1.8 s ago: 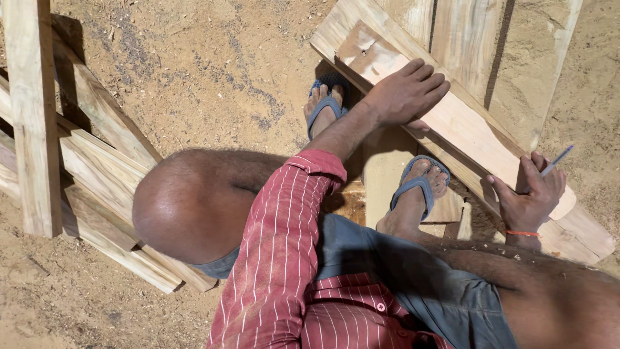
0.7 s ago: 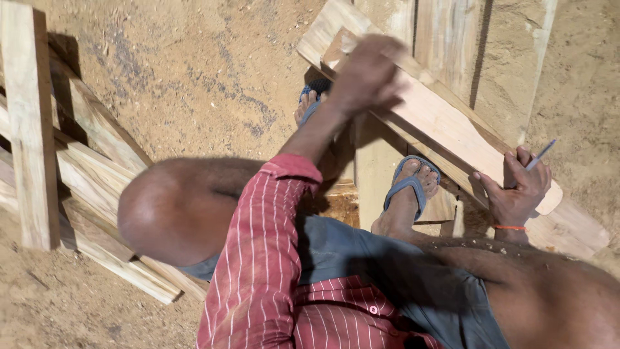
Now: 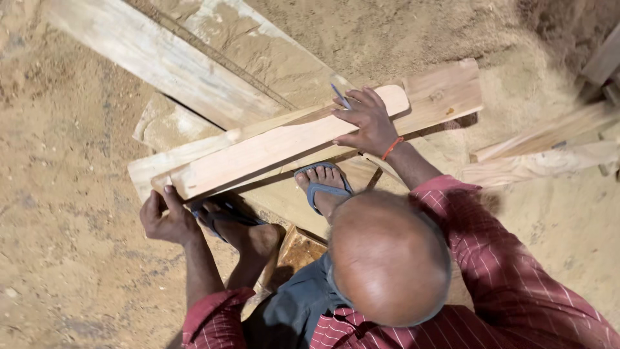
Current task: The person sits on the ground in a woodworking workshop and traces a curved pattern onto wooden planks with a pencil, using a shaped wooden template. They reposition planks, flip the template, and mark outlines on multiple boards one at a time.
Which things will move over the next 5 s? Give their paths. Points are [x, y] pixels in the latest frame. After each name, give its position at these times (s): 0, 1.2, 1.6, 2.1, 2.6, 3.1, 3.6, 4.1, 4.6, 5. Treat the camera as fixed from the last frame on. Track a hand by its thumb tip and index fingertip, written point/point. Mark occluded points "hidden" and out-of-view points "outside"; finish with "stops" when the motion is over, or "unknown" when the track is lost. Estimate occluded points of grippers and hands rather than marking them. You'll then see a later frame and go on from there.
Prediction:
pale curved wooden template: [281, 143] [294, 141] [293, 141] [301, 135] [303, 120] [304, 116] [305, 116] [303, 116] stops
blue pen: [341, 97] [388, 73] [391, 72] [393, 67] hidden hidden hidden [410, 55] [409, 47] [408, 41]
left hand: [166, 189]/[156, 190] [163, 189]/[151, 189] [162, 189]/[151, 191] [167, 182]/[161, 187] [187, 183]/[173, 180] [189, 161]/[178, 144] [189, 156]/[178, 150] [215, 159]/[186, 134] [278, 151]/[237, 110] [278, 148]/[242, 113]
right hand: [336, 146]/[334, 113] [393, 120]/[385, 84] [392, 118]/[385, 84] [399, 113]/[396, 88] [390, 97]/[383, 78] [395, 93]/[389, 78] [403, 95]/[399, 74] [393, 95]/[391, 74] [400, 93]/[397, 73] [408, 94]/[401, 69]

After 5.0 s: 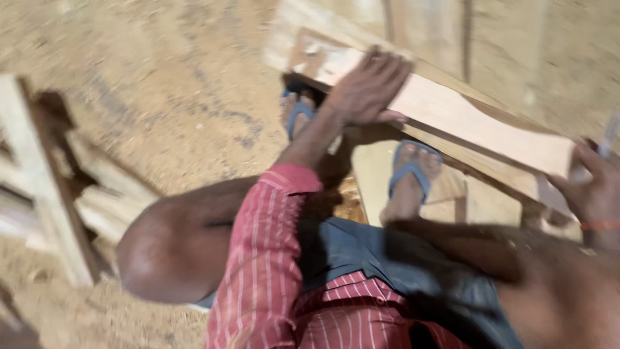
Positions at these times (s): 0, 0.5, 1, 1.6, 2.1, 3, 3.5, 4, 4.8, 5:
pale curved wooden template: [441, 110] [440, 112] [444, 105] [412, 102] [410, 96] [409, 97] [437, 109] [431, 117] stops
blue pen: [609, 136] [607, 140] [496, 89] [332, 14] [328, 15] [330, 10] [445, 46] [501, 130] [484, 117] [486, 118]
left hand: [407, 122]/[407, 58] [424, 131]/[428, 73] [431, 127]/[434, 68] [427, 128]/[429, 88] [429, 125]/[425, 92] [427, 123]/[429, 83] [426, 133]/[428, 81] [418, 136]/[418, 81] stops
right hand: [545, 175]/[570, 152] [548, 179]/[576, 152] [557, 80]/[557, 49] [335, 15]/[331, 10] [327, 16]/[326, 13] [335, 14]/[333, 7] [447, 44]/[443, 41] [502, 127]/[499, 122] [483, 114]/[479, 112] [482, 113]/[478, 111]

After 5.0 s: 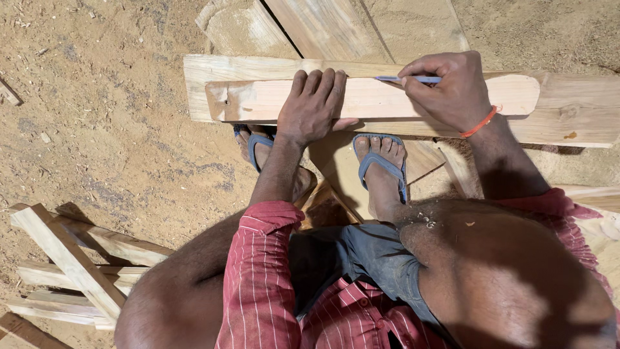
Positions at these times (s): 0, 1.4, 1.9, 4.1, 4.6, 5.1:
pale curved wooden template: [370, 99] [373, 112] [371, 111] hidden hidden [304, 158]
blue pen: [409, 80] [491, 88] [522, 86] [535, 286] [565, 297] [492, 106]
narrow brown-grained plank: [392, 84] [392, 84] [392, 84] [577, 226] [545, 292] hidden
left hand: [359, 120]/[337, 70] [345, 128]/[324, 79] [339, 130]/[319, 81] unknown
right hand: [402, 77]/[400, 75] [492, 98]/[490, 89] [522, 95]/[518, 88] [510, 260]/[544, 279] [561, 277]/[573, 288] [421, 189]/[452, 137]

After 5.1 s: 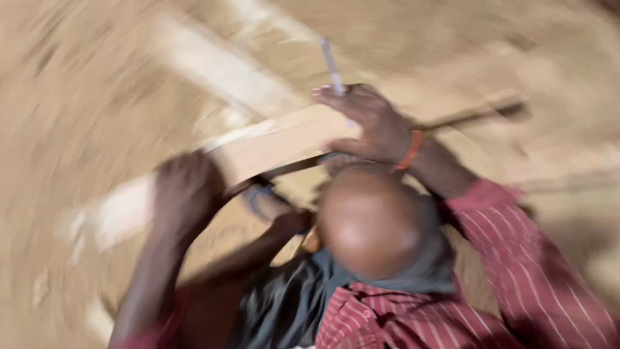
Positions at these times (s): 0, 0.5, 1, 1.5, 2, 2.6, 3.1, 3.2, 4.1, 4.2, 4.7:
pale curved wooden template: [247, 158] [289, 66] [326, 55] [315, 52] [301, 71] [293, 55] [332, 37] [331, 26] [341, 32] [359, 45] [363, 53]
blue pen: [333, 70] [320, 57] [327, 49] [334, 42] [325, 61] [362, 80] [381, 83] [375, 82] [402, 63] [431, 52] [393, 55]
long pale wooden plank: hidden outside outside [186, 347] outside outside [39, 267] [119, 188] [251, 128] [253, 129] [268, 136]
short pale wooden plank: [126, 248] [126, 248] [126, 248] outside [156, 275] stops
left hand: [239, 189]/[204, 176] [58, 252]/[52, 252] [237, 339]/outside [248, 310]/[257, 334] [296, 346]/[305, 333] outside [260, 194]/[240, 185] [297, 142]/[280, 142] [351, 115]/[348, 124] [333, 121]/[297, 97] [312, 104]/[300, 81]
right hand: [333, 146]/[325, 100] [329, 94]/[322, 67] [333, 86]/[328, 68] [340, 83]/[333, 61] [338, 93]/[329, 78] [359, 116]/[354, 88] [362, 121]/[372, 89] [360, 123]/[368, 91] [392, 99]/[394, 73] [418, 90]/[422, 64] [373, 89]/[373, 61]

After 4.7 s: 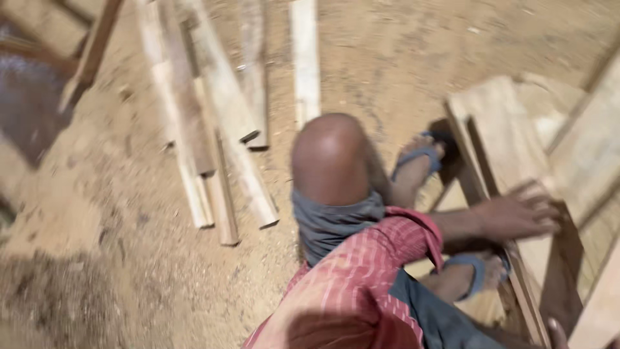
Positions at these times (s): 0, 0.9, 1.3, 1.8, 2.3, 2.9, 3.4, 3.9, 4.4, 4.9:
pale curved wooden template: [601, 305] [533, 202] [535, 207] [524, 239] [522, 238] [524, 238] [523, 239] [523, 237] [511, 245] [477, 241]
blue pen: [601, 346] [594, 271] [603, 272] [591, 284] [590, 291] [585, 295] [582, 294] [585, 292] [570, 290] [522, 322]
long pale wooden plank: [518, 238] [480, 213] [489, 221] [489, 221] [505, 233] [505, 231] [502, 235] [501, 236] [496, 243] [536, 298]
left hand: [521, 236]/[557, 224] [502, 216]/[536, 171] [504, 227]/[554, 178] [490, 234]/[536, 191] [487, 160]/[467, 120] [485, 161]/[473, 120] [484, 160]/[469, 120] [486, 160]/[469, 120] [472, 162]/[470, 122] [431, 147]/[425, 129]
right hand: [543, 308]/[587, 315] [523, 269]/[563, 266] [526, 269]/[565, 265] [512, 281]/[556, 275] [512, 282]/[554, 279] [511, 293]/[553, 286] [508, 292]/[551, 285] [510, 290]/[552, 284] [500, 288]/[538, 283] [469, 305]/[512, 316]

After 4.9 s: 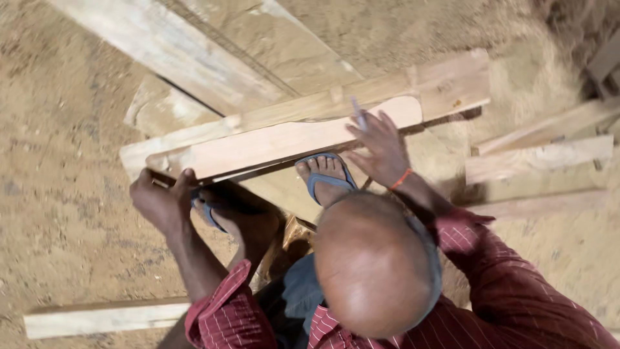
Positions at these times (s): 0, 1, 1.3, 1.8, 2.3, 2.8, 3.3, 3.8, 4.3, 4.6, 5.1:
pale curved wooden template: [286, 141] [304, 141] [305, 141] [310, 138] [310, 138] [316, 133] [307, 112] [298, 107] [288, 110] stops
blue pen: [358, 113] [410, 96] [405, 97] [407, 96] [409, 95] [415, 90] [364, 82] [365, 74] stops
left hand: [191, 174]/[169, 182] [182, 177]/[146, 173] [183, 176]/[133, 171] [317, 158]/[290, 112] [319, 154]/[294, 117] [325, 148]/[300, 115] [334, 125]/[309, 90] [296, 129]/[264, 88] [208, 147]/[181, 111] [210, 153]/[179, 120] [211, 146]/[177, 113]
right hand: [347, 154]/[352, 122] [404, 134]/[411, 105] [405, 134]/[411, 110] [408, 133]/[414, 112] [408, 133]/[414, 109] [412, 129]/[420, 109] [364, 125]/[366, 97] [364, 117]/[360, 88] stops

